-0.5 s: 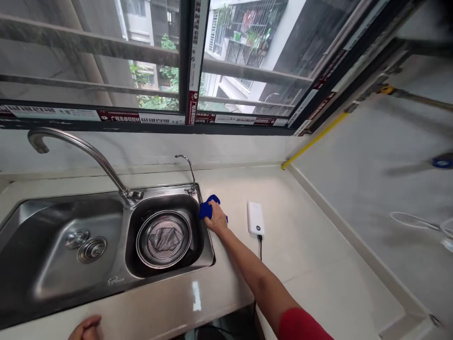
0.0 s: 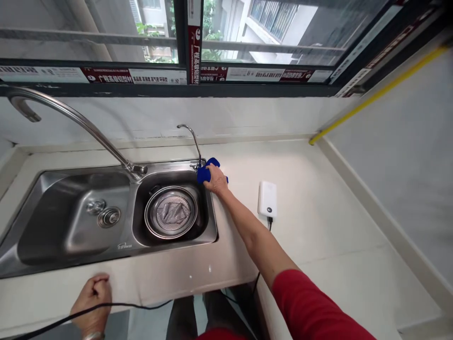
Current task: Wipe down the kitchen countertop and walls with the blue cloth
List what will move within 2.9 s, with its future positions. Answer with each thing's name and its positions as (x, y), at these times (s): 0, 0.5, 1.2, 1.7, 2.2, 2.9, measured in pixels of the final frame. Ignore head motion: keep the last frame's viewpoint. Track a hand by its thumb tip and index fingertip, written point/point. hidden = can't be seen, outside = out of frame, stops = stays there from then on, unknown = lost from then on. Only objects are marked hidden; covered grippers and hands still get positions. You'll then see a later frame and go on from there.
blue cloth: (208, 172) (216, 217) (157, 269) (122, 277) (151, 277) (88, 273)
right hand: (206, 182)/(206, 169) (215, 232)/(212, 214) (150, 288)/(149, 263) (124, 296)/(118, 272) (150, 301)/(145, 273) (80, 293)/(81, 268)

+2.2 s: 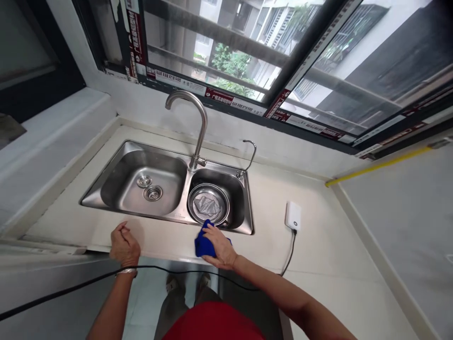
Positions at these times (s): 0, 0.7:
blue cloth: (206, 242) (158, 224)
right hand: (203, 260)/(202, 238) (152, 236)/(154, 218)

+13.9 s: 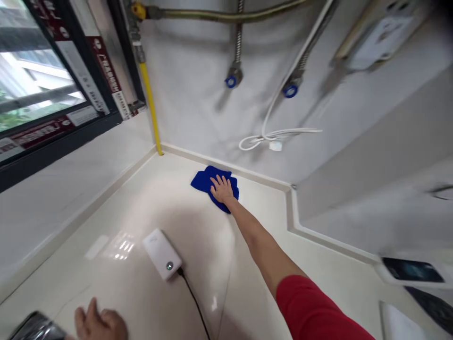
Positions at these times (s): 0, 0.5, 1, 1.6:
blue cloth: (215, 186) (269, 205) (237, 189) (162, 186)
right hand: (213, 187)/(213, 178) (263, 205)/(269, 196) (223, 183)/(231, 177) (151, 193)/(149, 184)

